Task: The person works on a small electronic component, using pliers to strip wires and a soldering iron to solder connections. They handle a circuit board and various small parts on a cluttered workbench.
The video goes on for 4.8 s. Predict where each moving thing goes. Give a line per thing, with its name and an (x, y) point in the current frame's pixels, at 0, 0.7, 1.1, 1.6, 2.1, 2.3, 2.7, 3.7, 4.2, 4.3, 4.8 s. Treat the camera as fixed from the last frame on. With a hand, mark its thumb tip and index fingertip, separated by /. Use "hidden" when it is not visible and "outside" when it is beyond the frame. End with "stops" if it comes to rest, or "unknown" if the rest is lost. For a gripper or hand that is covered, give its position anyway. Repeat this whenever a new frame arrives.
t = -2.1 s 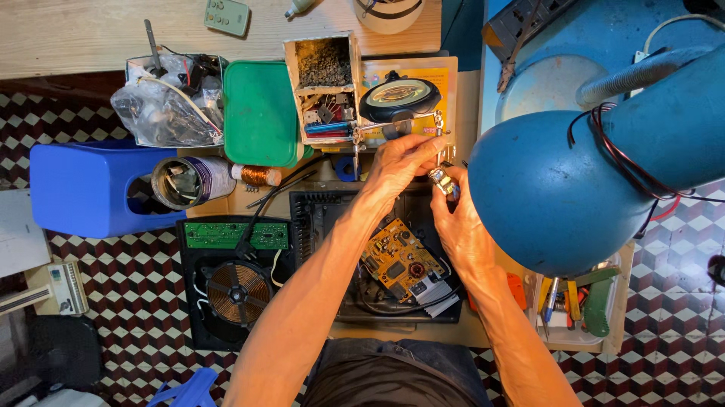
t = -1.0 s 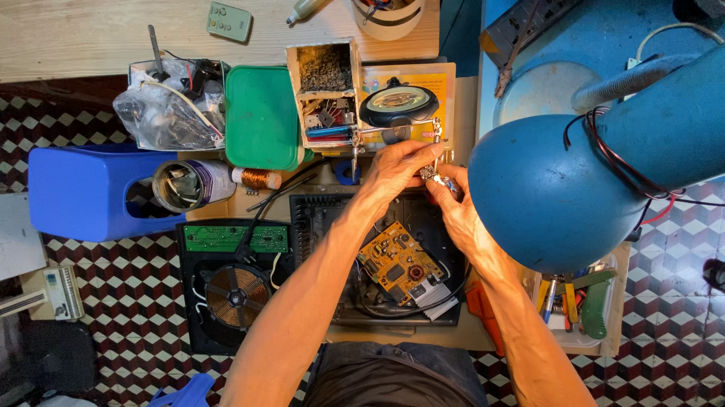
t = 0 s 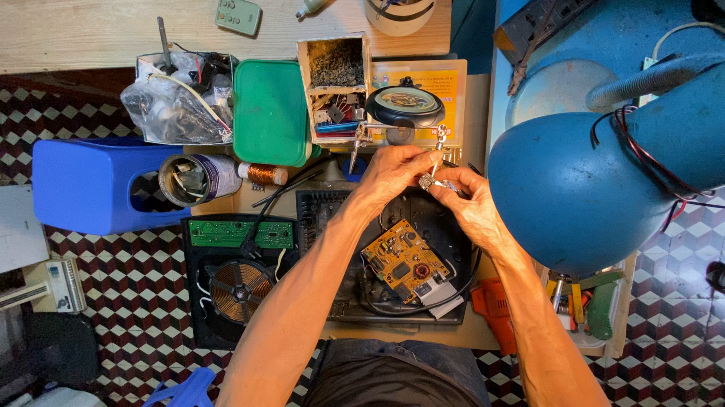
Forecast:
left hand: (436, 157)/(437, 164) (435, 157)/(435, 167) (436, 157)/(435, 167) (435, 159)/(435, 167) (436, 160)/(433, 166) (436, 160)/(434, 164) (434, 158)/(435, 158) (431, 171)/(433, 169) (434, 171)/(434, 177) (435, 172)/(436, 177) (431, 166)/(425, 154)
right hand: (434, 189)/(433, 180) (434, 188)/(432, 182) (435, 189)/(433, 181) (434, 190)/(434, 182) (434, 189)/(432, 181) (435, 190)/(433, 181) (454, 175)/(440, 172) (451, 203)/(437, 199) (448, 183)/(439, 184) (453, 182)/(440, 183) (445, 196)/(434, 199)

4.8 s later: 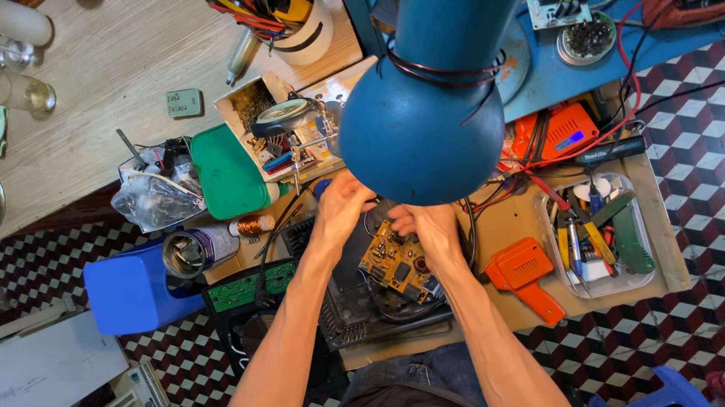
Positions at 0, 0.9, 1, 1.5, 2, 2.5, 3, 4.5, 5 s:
left hand: (370, 172)/(367, 164) (400, 173)/(384, 163) (400, 174)/(386, 164) (387, 162)/(377, 168) (394, 165)/(378, 172) (397, 162)/(381, 171) (392, 158)/(369, 170) (392, 170)/(390, 167) (393, 170)/(390, 168)
right hand: (403, 195)/(398, 201) (417, 182)/(412, 185) (412, 181)/(411, 182) (418, 186)/(414, 178) (416, 168)/(414, 166) (421, 190)/(424, 191) (395, 179)/(404, 170) (404, 181)/(404, 175) (404, 178)/(406, 175)

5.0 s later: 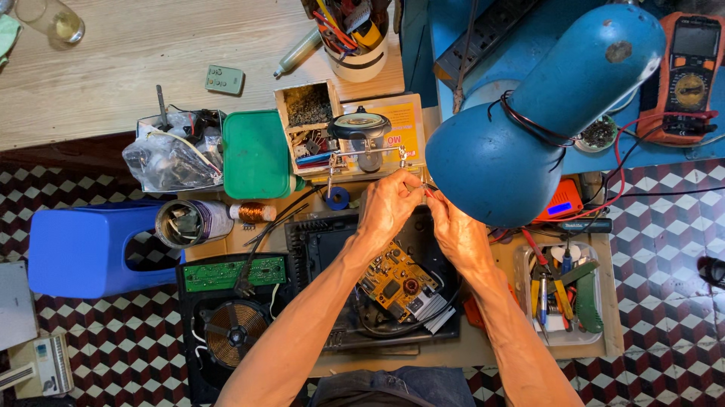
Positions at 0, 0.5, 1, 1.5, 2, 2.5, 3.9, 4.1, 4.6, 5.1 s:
orange digital multimeter: (683, 79) (683, 79) (683, 79) (683, 79) (683, 79) (683, 79) (683, 79) (683, 79) (683, 79) outside
left hand: (420, 190)/(417, 188) (419, 189)/(417, 186) (377, 233)/(373, 216) (361, 275)/(358, 279) (357, 315)/(354, 304) (364, 317)/(354, 303) (372, 277)/(371, 274) (374, 280)/(372, 285) (384, 275)/(380, 287) (428, 285)/(413, 272)
right hand: (432, 198)/(433, 196) (432, 197)/(433, 192) (455, 220)/(455, 211) (498, 332)/(492, 324) (455, 365)/(463, 338) (472, 362)/(470, 345) (460, 351)/(463, 331) (457, 337)/(462, 316) (657, 267)/(641, 256) (690, 87)/outside

